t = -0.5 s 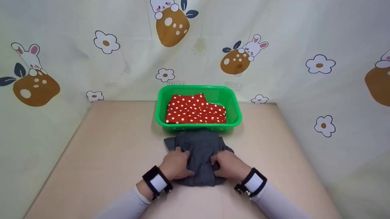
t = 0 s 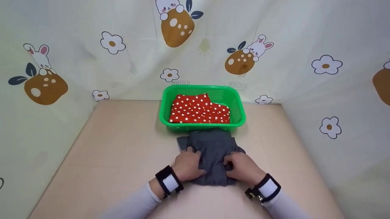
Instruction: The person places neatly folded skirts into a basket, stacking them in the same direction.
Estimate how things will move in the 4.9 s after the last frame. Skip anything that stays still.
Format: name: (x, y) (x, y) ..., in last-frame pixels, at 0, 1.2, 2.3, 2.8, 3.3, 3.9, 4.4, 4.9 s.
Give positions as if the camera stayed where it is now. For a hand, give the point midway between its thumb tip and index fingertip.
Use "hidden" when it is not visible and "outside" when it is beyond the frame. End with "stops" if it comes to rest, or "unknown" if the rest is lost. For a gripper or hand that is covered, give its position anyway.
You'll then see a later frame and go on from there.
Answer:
folded dark gray skirt: (211, 157) (208, 158) (208, 161) (205, 163) (206, 162) (207, 157) (207, 154) (208, 144)
left hand: (199, 165) (173, 155) (182, 161) (191, 167) (190, 166) (188, 160) (184, 155) (183, 139)
right hand: (224, 172) (247, 150) (227, 161) (216, 166) (217, 164) (224, 160) (227, 156) (231, 146)

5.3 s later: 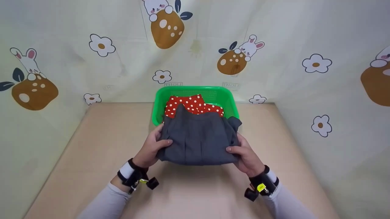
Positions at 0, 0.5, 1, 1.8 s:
folded dark gray skirt: (199, 139) (198, 121) (195, 107) (194, 103)
left hand: (171, 132) (171, 120) (168, 109) (170, 103)
right hand: (221, 139) (223, 118) (221, 107) (218, 106)

